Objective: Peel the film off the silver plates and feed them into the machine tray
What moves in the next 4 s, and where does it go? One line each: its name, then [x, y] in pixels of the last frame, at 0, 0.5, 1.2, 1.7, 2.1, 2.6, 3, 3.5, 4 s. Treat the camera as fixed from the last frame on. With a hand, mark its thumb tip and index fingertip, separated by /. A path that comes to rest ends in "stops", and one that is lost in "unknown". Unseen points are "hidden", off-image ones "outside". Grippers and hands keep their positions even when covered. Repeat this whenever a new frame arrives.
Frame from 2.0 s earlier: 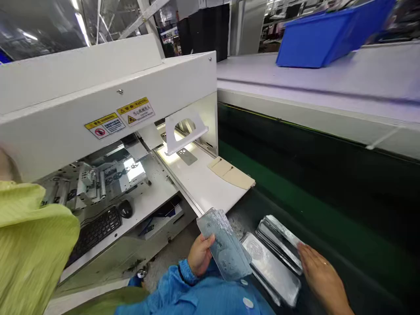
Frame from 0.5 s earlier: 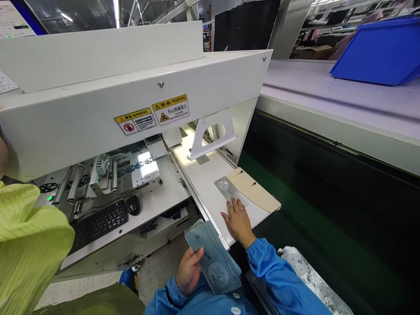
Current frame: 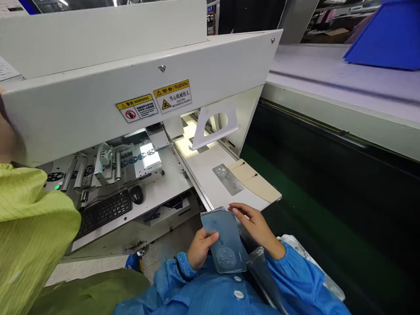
stack of film-covered silver plates: [224, 241] [260, 243] [252, 248] [250, 246] [248, 245] [250, 246] stops
left hand: [220, 233]/[222, 229] [257, 245]/[258, 238] [254, 245]/[256, 242] [254, 248]/[253, 238] [253, 246]/[253, 239] [251, 244]/[254, 242] [251, 245]/[254, 242] [253, 247]/[255, 244] [253, 249]/[254, 240]
right hand: [233, 208]/[228, 204] [272, 239]/[266, 234] [255, 239]/[252, 242] [255, 239]/[252, 241] [253, 242]/[249, 245] [258, 241]/[256, 246] [255, 242]/[251, 241] [255, 242]/[257, 249] [259, 239]/[257, 247]

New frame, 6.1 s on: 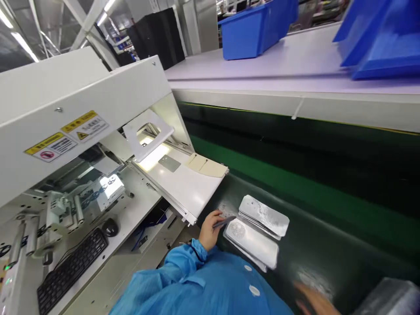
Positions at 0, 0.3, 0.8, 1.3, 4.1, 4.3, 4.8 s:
stack of film-covered silver plates: [224, 222] [233, 226] [247, 208] [260, 214] hidden hidden hidden
silver plate with camera cutout: hidden hidden hidden [260, 209] [196, 179] stops
left hand: [222, 222]/[225, 221] [229, 235]/[236, 234] [216, 218]/[215, 204] [220, 244]/[220, 234] unknown
right hand: [287, 280]/[273, 259] [238, 244]/[223, 238] [262, 219]/[260, 210] [265, 224]/[259, 213] [200, 193]/[200, 185] [196, 197]/[198, 186] [195, 196]/[196, 185]

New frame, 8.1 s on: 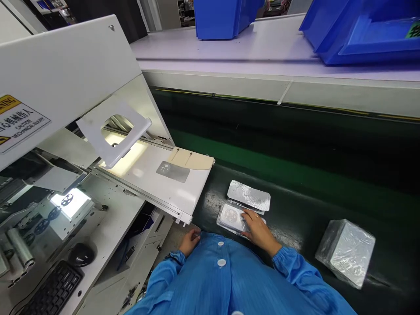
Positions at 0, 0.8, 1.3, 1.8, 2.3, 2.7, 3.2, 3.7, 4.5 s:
stack of film-covered silver plates: [239, 220] [239, 221] [230, 219] [211, 213] [206, 215] [204, 216] [205, 212] [205, 208] [208, 202]
left hand: [200, 237]/[201, 234] [218, 232]/[219, 227] [229, 228]/[229, 229] [214, 212]/[216, 205] [214, 213]/[213, 205] [215, 216]/[212, 204] [215, 213]/[212, 203] [212, 207]/[214, 202] [213, 210]/[212, 200]
right hand: [246, 231]/[239, 216] [245, 227]/[238, 214] [230, 217]/[229, 217] [220, 208]/[215, 209] [216, 207]/[209, 210] [215, 208]/[209, 211] [214, 204]/[209, 207] [213, 196]/[210, 191] [209, 193]/[210, 192]

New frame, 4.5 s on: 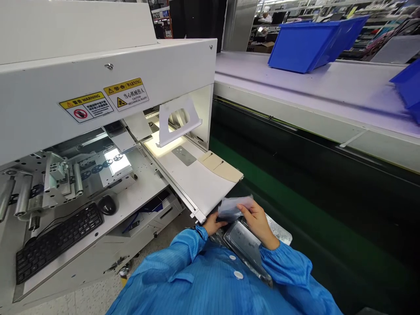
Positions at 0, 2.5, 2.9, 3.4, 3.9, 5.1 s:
stack of film-covered silver plates: [232, 210] [218, 226] [212, 233] [197, 228] [177, 223] [179, 217]
silver plate with camera cutout: [274, 228] [274, 228] [270, 225] [244, 198] [200, 172] [194, 163]
left hand: [227, 223]/[228, 213] [223, 229]/[219, 226] [213, 233]/[213, 230] [196, 227]/[201, 224] [179, 221]/[185, 220] [182, 217]/[187, 220]
right hand: [237, 203]/[235, 203] [300, 297]/[294, 294] [268, 235]/[261, 224] [251, 208]/[248, 202] [194, 186]/[195, 178] [192, 179]/[192, 173]

